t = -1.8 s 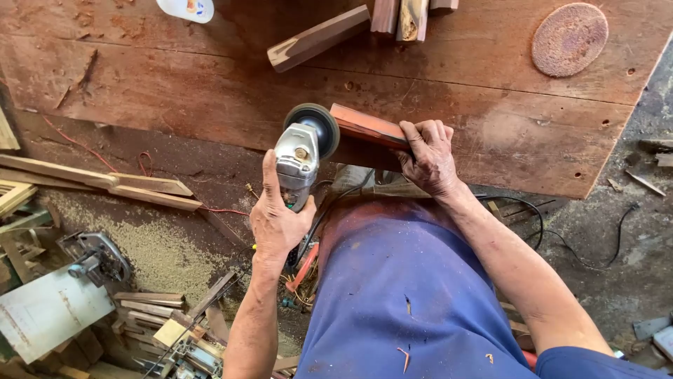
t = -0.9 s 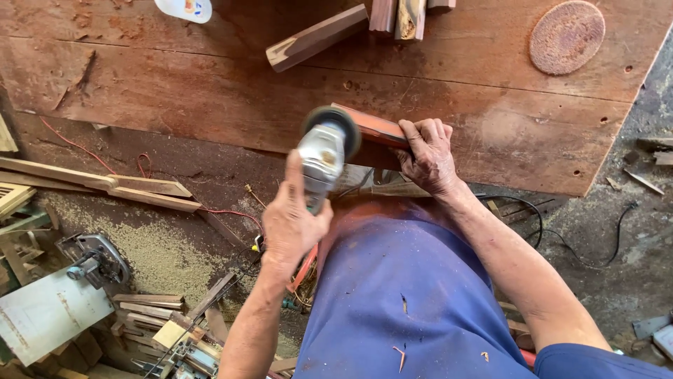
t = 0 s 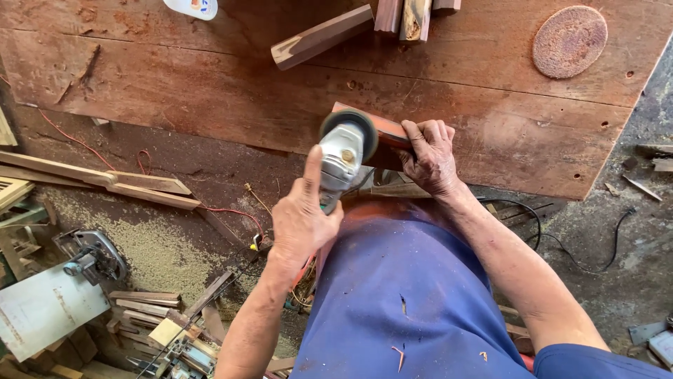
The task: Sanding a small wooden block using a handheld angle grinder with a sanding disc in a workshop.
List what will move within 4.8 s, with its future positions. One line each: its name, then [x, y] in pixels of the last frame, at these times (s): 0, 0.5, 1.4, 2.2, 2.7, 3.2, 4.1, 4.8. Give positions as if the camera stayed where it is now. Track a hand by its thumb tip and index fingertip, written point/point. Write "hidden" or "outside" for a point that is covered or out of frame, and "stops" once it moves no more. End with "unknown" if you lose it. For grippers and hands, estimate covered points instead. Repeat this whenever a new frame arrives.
silver angle grinder: [341, 158] [339, 161] [322, 156] [295, 148] [504, 127] [513, 228] [399, 176] [392, 182]
reddish-orange faceted wooden block: [383, 128] [382, 129] [377, 128] [374, 126] [365, 124] [366, 121] stops
left hand: [336, 205]/[311, 145] [336, 204]/[312, 151] [324, 199]/[294, 147] [306, 191]/[259, 146] [450, 209]/[448, 142] [342, 143]/[346, 92] [340, 133]/[348, 101] [340, 130]/[348, 101]
right hand: [397, 144]/[404, 123] [399, 144]/[404, 124] [396, 143]/[403, 122] [394, 152]/[415, 114] [426, 173]/[436, 162] [456, 243]/[469, 237] [361, 198]/[394, 198] [355, 201]/[389, 202]

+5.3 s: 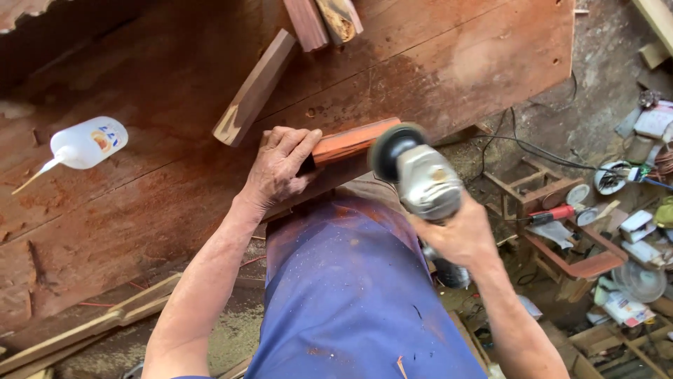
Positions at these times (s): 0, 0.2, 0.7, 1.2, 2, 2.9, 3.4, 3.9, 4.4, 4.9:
silver angle grinder: [426, 180] [403, 186] [422, 181] [436, 173] [435, 148] [370, 187] [443, 172] [397, 178] [388, 187] [415, 180]
reddish-orange faceted wooden block: [355, 141] [348, 144] [355, 141] [355, 141] [353, 143] [374, 132] [354, 141] [344, 144] [351, 140] [353, 142]
right hand: [411, 222]/[430, 198] [391, 224]/[415, 200] [404, 220]/[425, 199] [418, 210]/[437, 190] [412, 191]/[433, 172] [367, 225]/[390, 199] [425, 213]/[442, 193] [382, 219]/[406, 196] [381, 228]/[406, 203] [405, 223]/[426, 198]

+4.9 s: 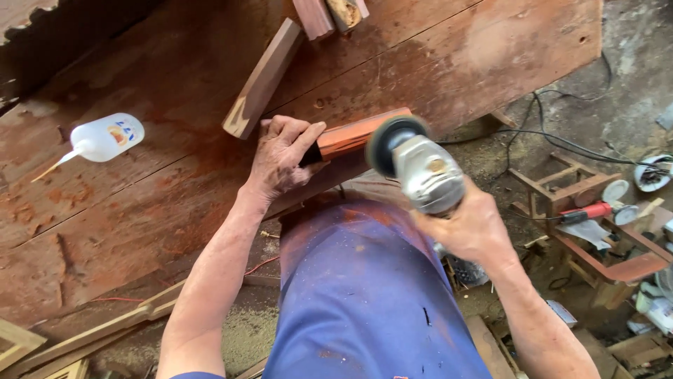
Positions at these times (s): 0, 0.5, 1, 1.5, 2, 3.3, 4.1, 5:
silver angle grinder: [426, 172] [362, 185] [409, 173] [517, 166] [484, 179] [448, 163] [449, 166] [462, 143]
reddish-orange faceted wooden block: [360, 134] [376, 126] [353, 135] [364, 135] [370, 129] [372, 132] stops
left hand: [324, 157]/[324, 126] [324, 151]/[325, 130] [324, 157]/[326, 129] [336, 164]/[326, 135] [335, 160]/[330, 133] [344, 164]/[340, 136] stops
right hand: [415, 216]/[438, 191] [363, 228]/[387, 194] [399, 213]/[428, 192] [482, 204]/[496, 187] [453, 216]/[476, 194] [430, 204]/[449, 184] [436, 204]/[462, 184] [446, 184]/[469, 165]

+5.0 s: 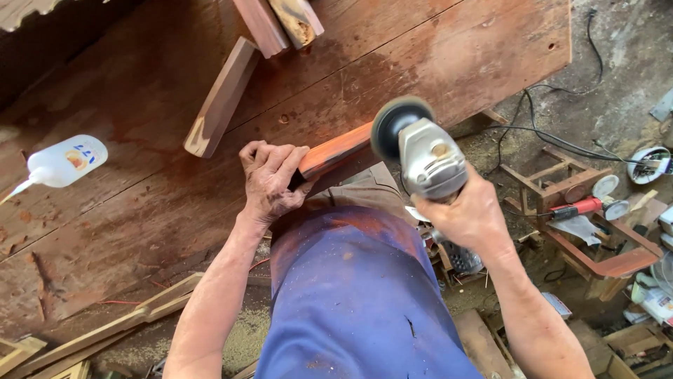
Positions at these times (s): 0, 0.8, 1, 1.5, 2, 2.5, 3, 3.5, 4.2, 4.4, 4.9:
silver angle grinder: [430, 158] [403, 159] [401, 160] [392, 162] [419, 166] [411, 183] [434, 166] [394, 170] [377, 168] [378, 170] [360, 180]
reddish-orange faceted wooden block: [342, 148] [336, 153] [334, 154] [327, 156] [343, 148] [342, 148] [342, 147] [328, 154] [317, 156] [316, 157] [370, 130]
right hand: [414, 200]/[437, 179] [384, 202]/[414, 179] [382, 202]/[414, 179] [376, 203]/[410, 177] [398, 210]/[428, 185] [397, 223]/[422, 201] [414, 216]/[434, 196] [379, 215]/[407, 184] [363, 216]/[390, 186] [365, 217]/[392, 188] [349, 223]/[377, 193]

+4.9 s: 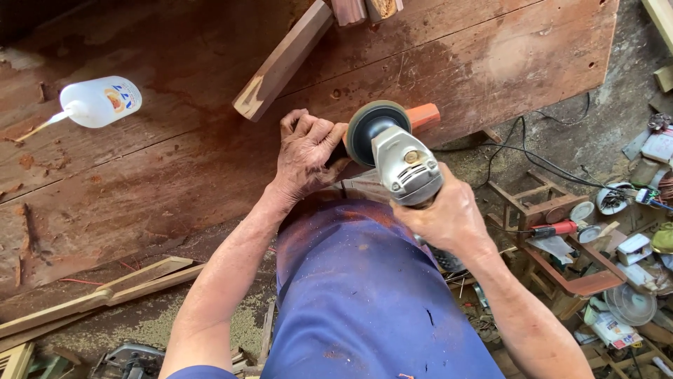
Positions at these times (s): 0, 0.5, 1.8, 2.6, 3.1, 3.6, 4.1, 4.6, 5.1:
silver angle grinder: [405, 165] [439, 158] [420, 158] [403, 173] [403, 174] [412, 172] [445, 160] [485, 156] [466, 147]
reddish-orange faceted wooden block: [417, 118] [367, 135] [355, 138] [410, 117] [410, 116] [413, 116] [374, 130] [386, 127] [383, 128]
right hand: [391, 206]/[419, 180] [416, 199]/[441, 177] [407, 198]/[433, 175] [394, 218]/[423, 193] [394, 218]/[425, 195] [405, 215]/[434, 192] [425, 200]/[452, 174] [453, 202]/[471, 182] [444, 192]/[466, 171]

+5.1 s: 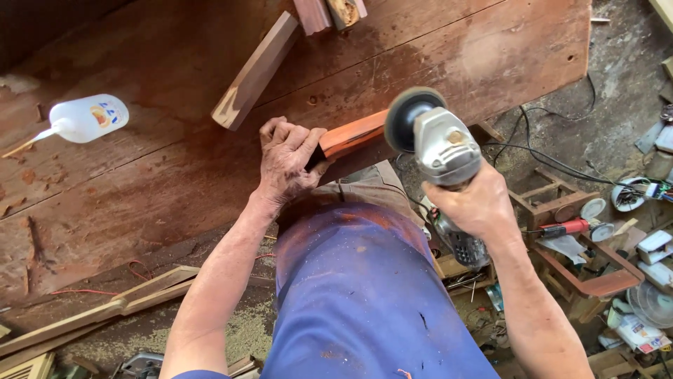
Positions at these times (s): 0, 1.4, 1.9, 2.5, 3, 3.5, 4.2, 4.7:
silver angle grinder: [445, 145] [377, 181] [426, 162] [480, 144] [504, 168] [448, 168] [375, 179] [456, 155]
reddish-orange faceted wooden block: [363, 131] [378, 122] [358, 129] [367, 128] [368, 131] [366, 129] [380, 121] [366, 128]
right hand: [424, 191]/[448, 169] [373, 223]/[399, 197] [411, 201]/[435, 179] [454, 194]/[470, 171] [471, 203]/[489, 184] [422, 208]/[445, 187] [365, 221]/[396, 197] [430, 196]/[457, 177]

